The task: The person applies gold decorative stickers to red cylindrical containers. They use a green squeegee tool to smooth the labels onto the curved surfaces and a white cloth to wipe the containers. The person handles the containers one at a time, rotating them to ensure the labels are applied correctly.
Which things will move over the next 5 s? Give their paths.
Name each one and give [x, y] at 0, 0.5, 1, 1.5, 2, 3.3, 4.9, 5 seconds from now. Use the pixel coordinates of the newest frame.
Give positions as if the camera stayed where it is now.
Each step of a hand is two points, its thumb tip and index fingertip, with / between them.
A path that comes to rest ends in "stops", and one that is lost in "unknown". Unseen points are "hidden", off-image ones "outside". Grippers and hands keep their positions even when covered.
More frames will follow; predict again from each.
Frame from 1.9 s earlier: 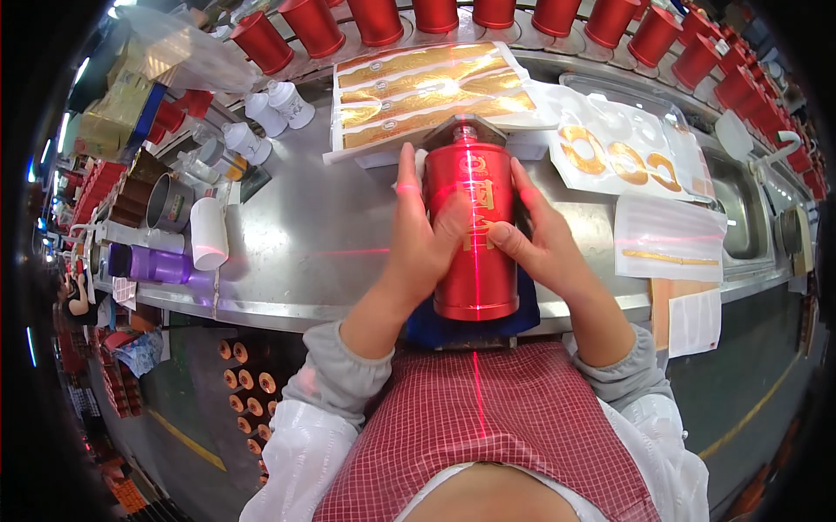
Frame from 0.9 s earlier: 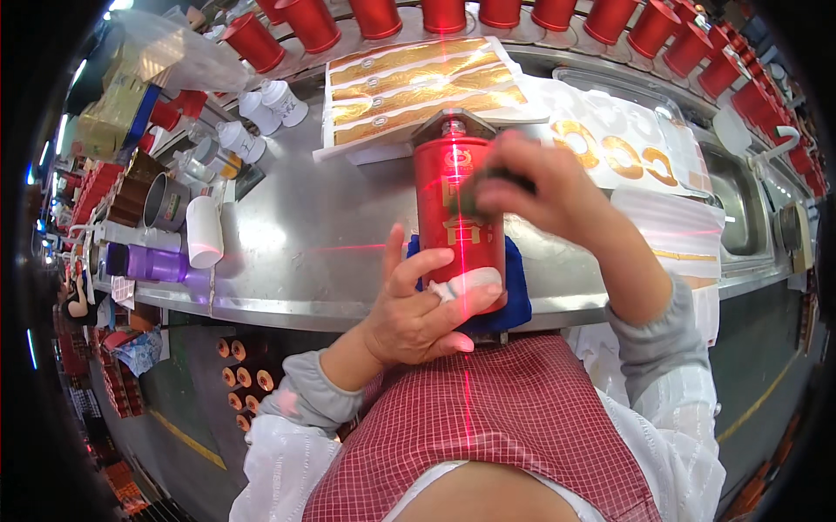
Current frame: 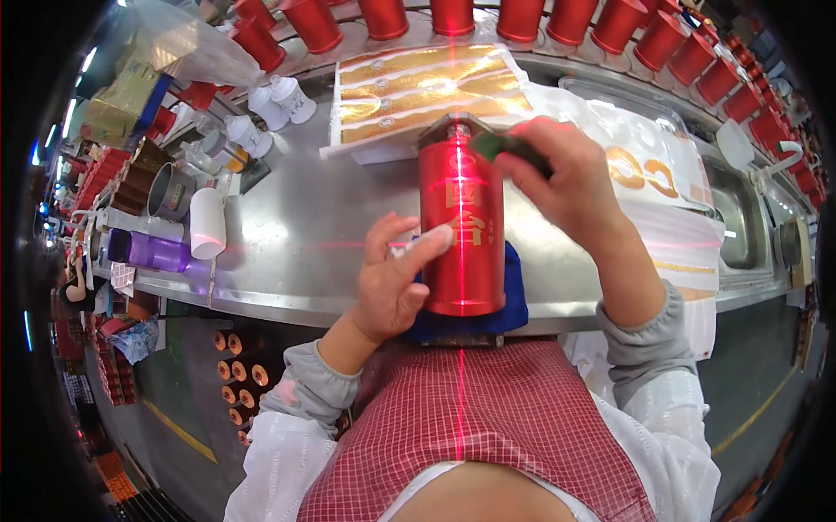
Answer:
gold label strip: [422, 86] [422, 86] [446, 53] [497, 203] [513, 269] [512, 272] [509, 270] [517, 270]
white cloth: [408, 248] [444, 182] [372, 151] hidden hidden hidden [428, 279] [442, 274]
left hand: [433, 291]/[446, 237] [456, 235]/[467, 183] [392, 187]/[381, 137] [391, 220]/[399, 214] [431, 264]/[422, 270] [434, 268]/[417, 274] [457, 308]/[428, 258] [464, 308]/[453, 257]
right hand: [501, 176]/[511, 160] [509, 60]/[531, 65] [473, 22]/[484, 18] [671, 158]/[670, 162] [622, 263]/[620, 270] [602, 268]/[606, 267] [597, 261]/[597, 266] [597, 259]/[596, 266]

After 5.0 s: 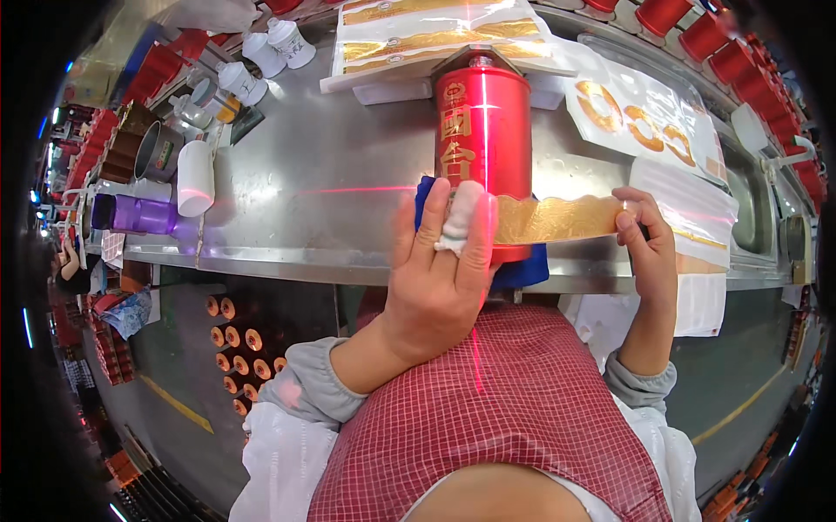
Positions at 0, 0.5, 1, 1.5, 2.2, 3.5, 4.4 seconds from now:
green squeegee: hidden hidden hidden hidden hidden [537, 235] [572, 188]
gold label strip: [536, 221] [534, 219] [511, 216] [511, 217] [515, 215] [472, 217] [499, 219]
white cloth: [458, 217] [467, 227] [446, 218] [460, 213] [478, 212] hidden [420, 160]
left hand: [479, 259]/[474, 195] [473, 261]/[484, 203] [475, 262]/[471, 197] [481, 256]/[485, 192] [487, 254]/[498, 198] [487, 196]/[430, 125] [477, 226]/[436, 144]
right hand: [620, 217]/[617, 225] [597, 217]/[594, 226] [566, 215]/[555, 211] [548, 219]/[538, 215] [529, 217]/[531, 223] [543, 211]/[523, 188] [572, 188]/[568, 155]

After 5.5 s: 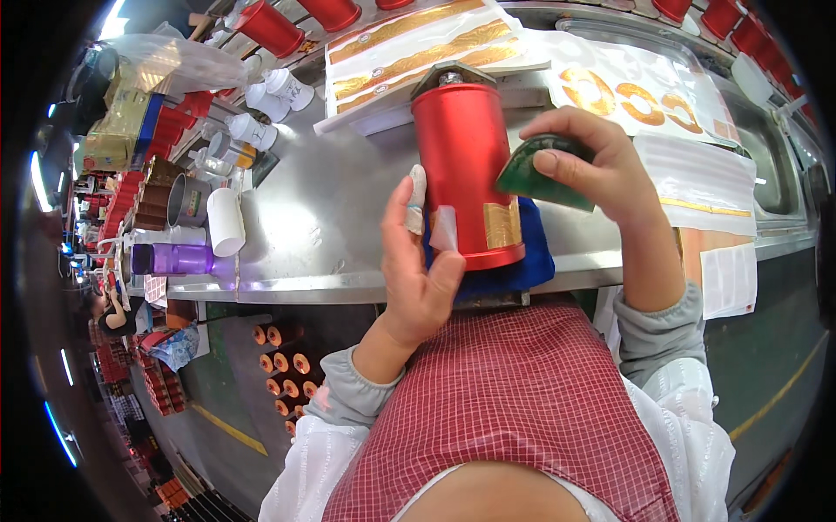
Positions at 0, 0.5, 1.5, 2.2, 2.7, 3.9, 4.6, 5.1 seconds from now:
red cylindrical bottle: [468, 174] [463, 173] [465, 159] [467, 157] [470, 158] [470, 158] [462, 172] [467, 173]
green squeegee: [542, 174] [513, 158] [543, 156] [544, 158] [544, 158] [548, 162] [516, 170] [533, 150]
gold label strip: [498, 224] [489, 225] [513, 226] [517, 230] [512, 226] hidden [487, 227] [483, 227]
white cloth: [415, 200] [408, 198] [462, 184] [468, 184] [460, 183] [476, 192] [367, 193] [403, 200]
left hand: [472, 257]/[406, 181] [475, 267]/[389, 179] [487, 231]/[513, 168] [493, 237]/[520, 174] [475, 238]/[511, 176] [507, 236]/[530, 181] [419, 227]/[407, 179] [492, 262]/[420, 180]
right hand: [536, 162]/[526, 140] [506, 164]/[487, 139] [528, 161]/[518, 134] [530, 166]/[523, 140] [529, 165]/[520, 137] [532, 177]/[535, 147] [509, 180]/[505, 152] [532, 140]/[529, 113]

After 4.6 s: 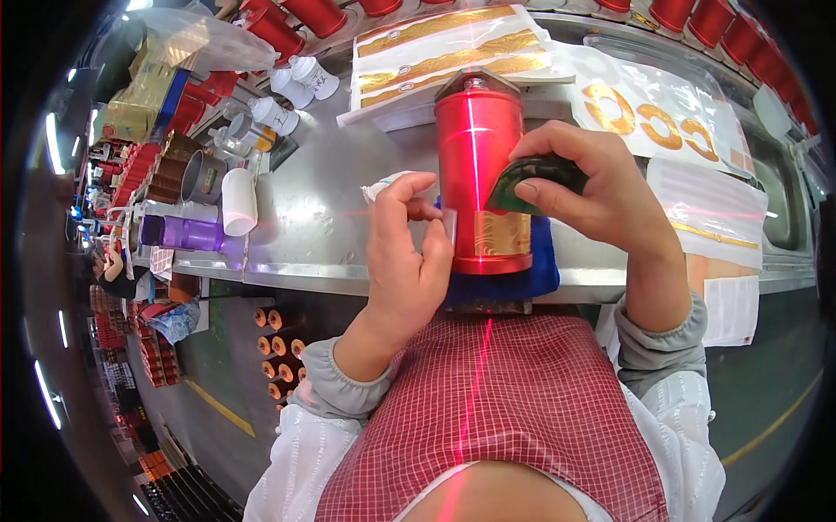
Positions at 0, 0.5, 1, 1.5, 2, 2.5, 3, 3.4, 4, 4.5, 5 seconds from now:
red cylindrical bottle: [479, 177] [485, 179] [488, 177] [484, 177] [482, 175] [484, 175] [482, 179] [486, 198] [489, 204] [491, 216] [484, 178]
green squeegee: [533, 181] [551, 163] [570, 186] [552, 182] [556, 183] [561, 184] [566, 185] [477, 166] [472, 163] [474, 183] [543, 173]
white cloth: [385, 188] [420, 198] [412, 205] [438, 200] [427, 195] [432, 192] [417, 172] [384, 194] [404, 197] [408, 197] [411, 181]
left hand: [433, 227]/[426, 179] [500, 268]/[438, 181] [434, 219]/[416, 175] [499, 279]/[464, 193] [462, 258]/[457, 183] [455, 252]/[472, 179] [448, 240]/[441, 150] [435, 236]/[423, 191] [447, 243]/[436, 205] [461, 254]/[445, 211] [471, 223]/[454, 226]
right hand: [525, 190]/[524, 163] [551, 153]/[551, 127] [573, 171]/[572, 135] [558, 214]/[549, 155] [511, 281]/[519, 186] [511, 278]/[517, 188] [551, 207]/[550, 146] [486, 163]/[462, 149] [467, 163]/[451, 147] [473, 175]/[450, 163] [551, 194]/[537, 153]

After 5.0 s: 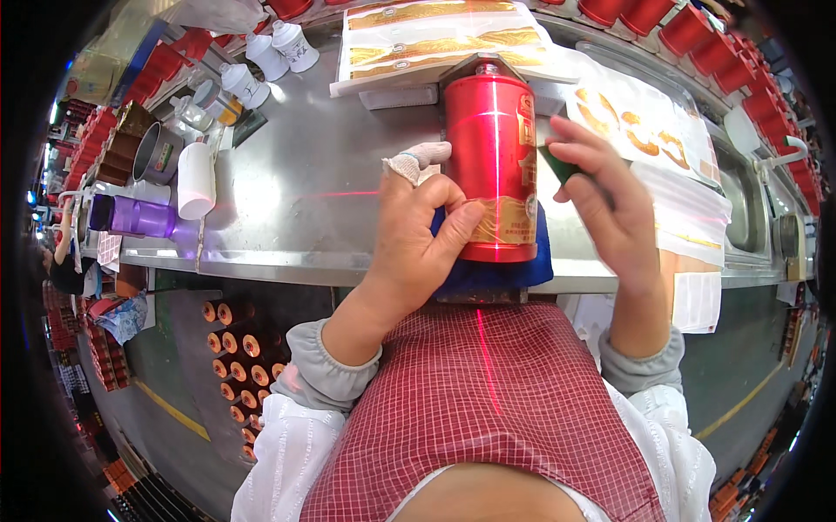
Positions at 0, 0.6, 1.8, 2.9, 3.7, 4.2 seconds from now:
gold label strip: [500, 221] [495, 220] [478, 216] [490, 216] stops
white cloth: [413, 161] [412, 168] [430, 200] [433, 200] hidden hidden
left hand: [476, 209]/[455, 212] [465, 209]/[447, 195] [488, 258]/[453, 183] [479, 252]/[460, 185] [480, 223]/[444, 147] [491, 228]/[444, 155]
right hand: [564, 186]/[554, 146] [488, 271]/[531, 168] [514, 225]/[503, 162] [528, 209]/[533, 157] [507, 269]/[534, 188] [509, 263]/[533, 189]

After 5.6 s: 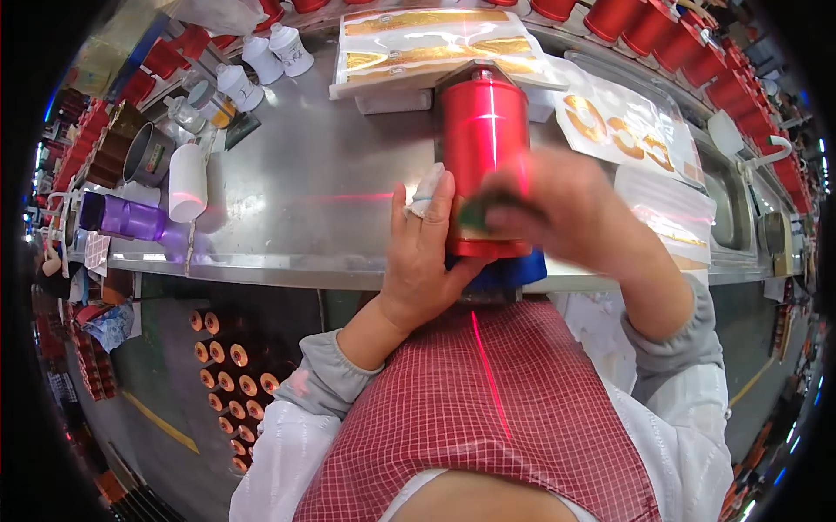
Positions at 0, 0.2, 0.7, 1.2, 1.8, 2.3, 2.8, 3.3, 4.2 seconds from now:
green squeegee: [496, 211] [514, 245] [532, 149] [520, 234] [543, 158] [520, 234] [521, 256] [516, 262] [523, 253]
white cloth: [426, 191] [426, 195] [422, 191] [422, 199] [413, 206] [422, 195] stops
right hand: [497, 219]/[500, 193] [517, 239]/[516, 229] [525, 198]/[529, 180] [526, 214]/[526, 198] [527, 216]/[529, 190] [526, 232]/[529, 213] [529, 227]/[528, 208] [531, 234]/[533, 213] [529, 243]/[531, 222]

